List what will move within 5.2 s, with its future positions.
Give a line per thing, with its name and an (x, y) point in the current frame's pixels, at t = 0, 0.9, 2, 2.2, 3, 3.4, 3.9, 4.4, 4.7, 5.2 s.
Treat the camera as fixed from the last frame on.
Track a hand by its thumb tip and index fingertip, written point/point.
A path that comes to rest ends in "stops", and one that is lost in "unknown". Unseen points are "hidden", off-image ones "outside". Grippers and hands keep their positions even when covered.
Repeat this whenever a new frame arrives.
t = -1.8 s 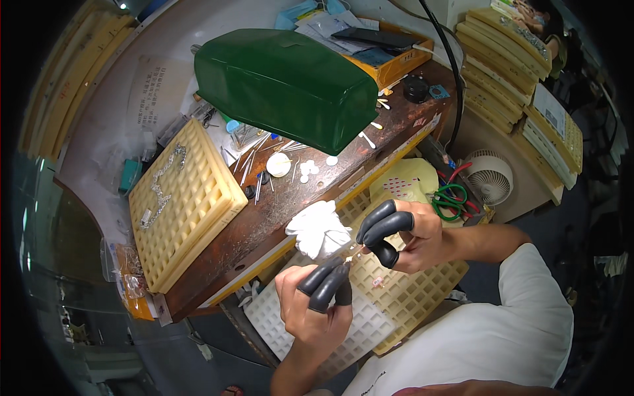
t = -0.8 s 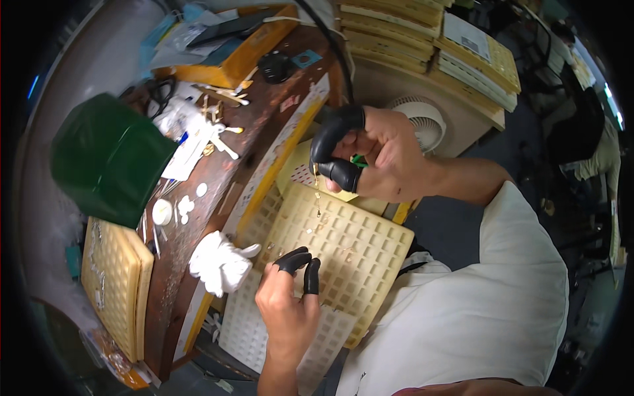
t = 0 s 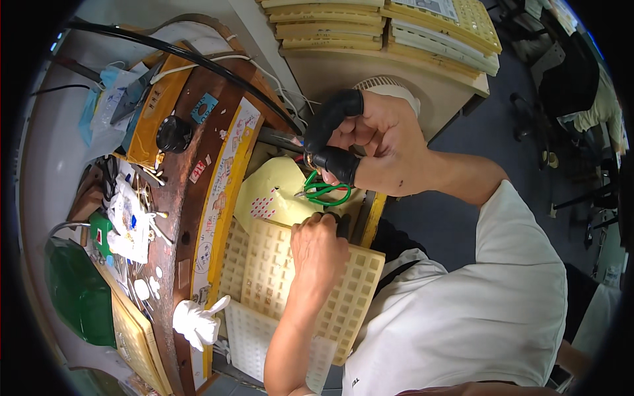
thin gold jewelry chain: (312, 166) (311, 163) (318, 164) (312, 164) (307, 170) (272, 276) (208, 325) (205, 318) stops
red-handled flat pliers: hidden hidden hidden hidden (310, 192) (266, 343) (208, 367) (225, 334) (230, 325) (230, 322)
green-handled scissors: (325, 191) (330, 193) (342, 221) (342, 221) (342, 221) hidden hidden hidden hidden hidden
left hand: (333, 240)/(328, 232) (311, 198)/(310, 185) (321, 230)/(314, 225) (323, 214)/(317, 206) (315, 216)/(316, 216) (268, 344)/(253, 335) (202, 377)/(197, 357) (236, 351)/(219, 343) (249, 352)/(227, 339) (250, 352)/(233, 345)
right hand: (323, 165)/(311, 146) (334, 162)/(317, 143) (338, 165)/(324, 144) (332, 170)/(320, 148) (317, 164)/(310, 145) (280, 270)/(258, 254) (215, 325)/(199, 313) (208, 317)/(197, 304) (212, 319)/(197, 305) (219, 322)/(203, 307)

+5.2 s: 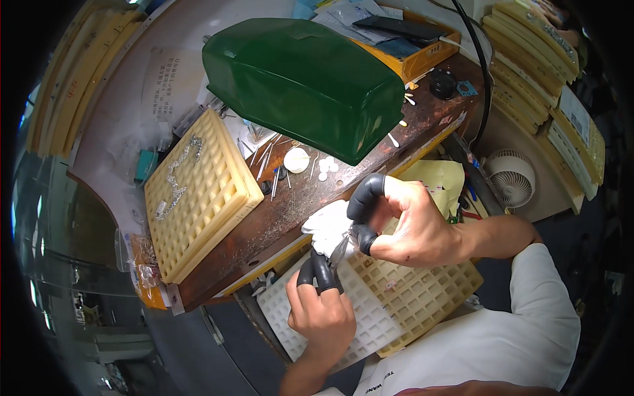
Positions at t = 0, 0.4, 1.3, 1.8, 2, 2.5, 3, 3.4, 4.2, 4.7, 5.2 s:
red-handled flat pliers: (338, 254) (338, 255) (339, 254) (339, 254) (338, 254) (338, 253) (335, 255) (334, 255) (333, 257) (333, 254) (304, 258)
left hand: (330, 294)/(323, 277) (331, 295)/(325, 286) (333, 295)/(327, 297) (332, 295)/(321, 263) (333, 295)/(327, 296) (331, 295)/(323, 273) (331, 291)/(327, 293) (326, 293)/(323, 293) (325, 292)/(322, 291) (322, 290)/(320, 293) (303, 279)/(297, 285)
right hand: (362, 242)/(357, 219) (361, 241)/(358, 219) (361, 239)/(356, 219) (363, 236)/(353, 226) (364, 236)/(355, 225) (365, 238)/(355, 226) (368, 242)/(355, 226) (370, 238)/(356, 226) (371, 240)/(357, 229) (376, 239)/(365, 224) (467, 188)/(468, 181)

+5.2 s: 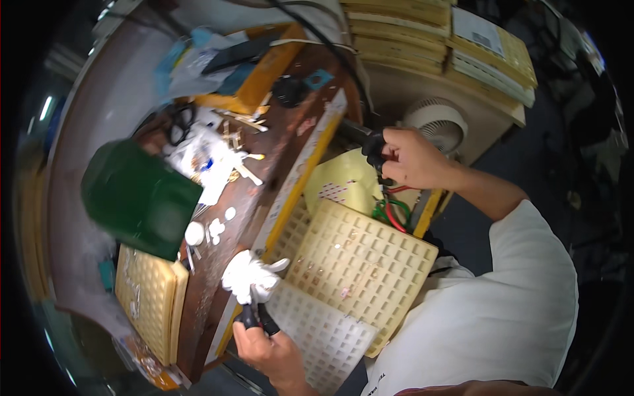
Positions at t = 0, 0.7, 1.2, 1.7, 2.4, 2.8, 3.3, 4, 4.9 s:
red-handled flat pliers: (254, 305) (236, 322) (235, 324) (231, 338) (241, 326) (243, 328) (243, 327) (235, 321) (243, 328)
red-handled cutting pliers: (393, 206) (382, 209) (376, 173) (368, 140) (385, 145) stops
yellow sheet with red stickers: (342, 184) (342, 184) (342, 175) (330, 187) (327, 219) (326, 217) (372, 183) stops
left hand: (261, 323)/(260, 330) (254, 332)/(238, 325) (251, 326)/(231, 322) (253, 333)/(228, 328) (256, 329)/(237, 321) (258, 330)/(236, 321) (254, 331)/(240, 319) (244, 326)/(235, 320) (254, 334)/(244, 328)
right hand: (381, 169)/(378, 162) (401, 221)/(401, 216) (378, 198)/(378, 195) (369, 179)/(370, 169) (371, 247)/(377, 242) (369, 233)/(375, 229) (398, 165)/(396, 158) (400, 231)/(405, 224) (361, 230)/(359, 230)

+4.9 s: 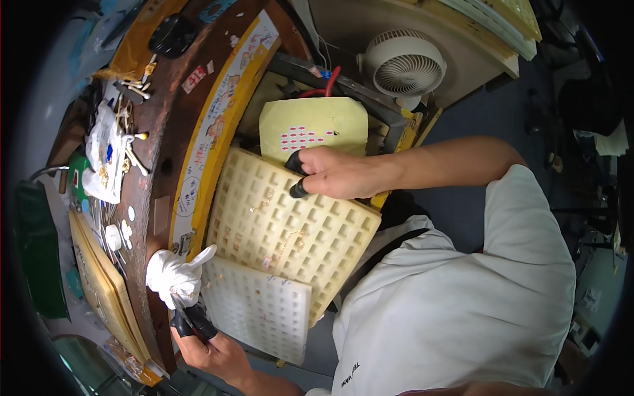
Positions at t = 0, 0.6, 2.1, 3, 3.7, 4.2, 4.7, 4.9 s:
red-handled flat pliers: (184, 315) (175, 315) (187, 313) (206, 288) (202, 283) stops
yellow compartment tray: (288, 229) (279, 245) (276, 258) stops
left hand: (195, 320)/(186, 314) (184, 321)/(176, 312) (194, 317)/(190, 314) (216, 303)/(211, 316) (211, 302)/(209, 317) (214, 302)/(211, 317) (206, 300)/(208, 323) (212, 300)/(209, 317)
right hand: (298, 190)/(298, 188) (270, 226)/(280, 227) (348, 227)/(345, 227) (349, 225)/(342, 218) (346, 227)/(339, 224) (355, 219)/(349, 210) (382, 194)/(372, 181) (384, 180)/(375, 174)

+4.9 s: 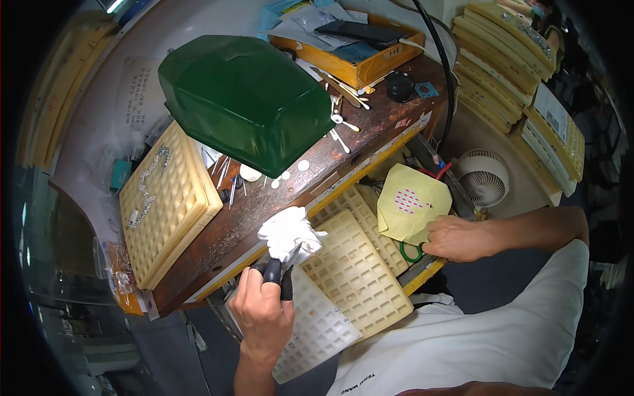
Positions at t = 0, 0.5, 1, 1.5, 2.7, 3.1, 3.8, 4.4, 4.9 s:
metal tweezers: hidden (445, 202) (346, 195) (348, 196) (353, 201) (353, 200) (354, 266) (351, 270) (350, 272)
left hand: (282, 282)/(273, 294) (284, 282)/(276, 290) (290, 280)/(280, 295) (293, 282)/(282, 294) (291, 287)/(284, 296) (292, 287)/(284, 293) (293, 294)/(293, 300) stops
right hand: (447, 256)/(443, 249) (444, 229)/(439, 220) (330, 221)/(319, 206) (335, 224)/(328, 204) (335, 228)/(334, 209) (333, 232)/(327, 216) (320, 267)/(322, 247) (316, 268)/(321, 251) (320, 279)/(321, 250)

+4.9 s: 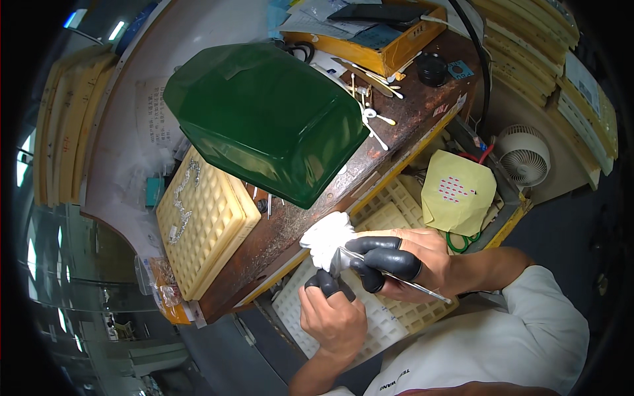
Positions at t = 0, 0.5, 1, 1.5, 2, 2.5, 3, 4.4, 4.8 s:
metal tweezers: (396, 276) (396, 277) (400, 198) (390, 198) (392, 201) (391, 200) (396, 205) (457, 129) (380, 244)
black magnifying loupe: (431, 69) (431, 69) (431, 69) (431, 69) (431, 69) (431, 69) (431, 69) (420, 104) (345, 262)
left hand: (338, 296)/(336, 301) (336, 292)/(336, 301) (336, 282)/(331, 289) (344, 271)/(332, 283) (344, 273)/(333, 282) (344, 274)/(334, 283) (345, 277)/(334, 284) (346, 273)/(336, 293) (351, 280)/(338, 286)
right hand: (366, 283)/(365, 257) (363, 275)/(369, 259) (371, 230)/(360, 216) (369, 231)/(358, 216) (371, 235)/(361, 219) (371, 233)/(361, 219) (372, 236)/(362, 224) (422, 137)/(424, 100) (365, 279)/(337, 243)

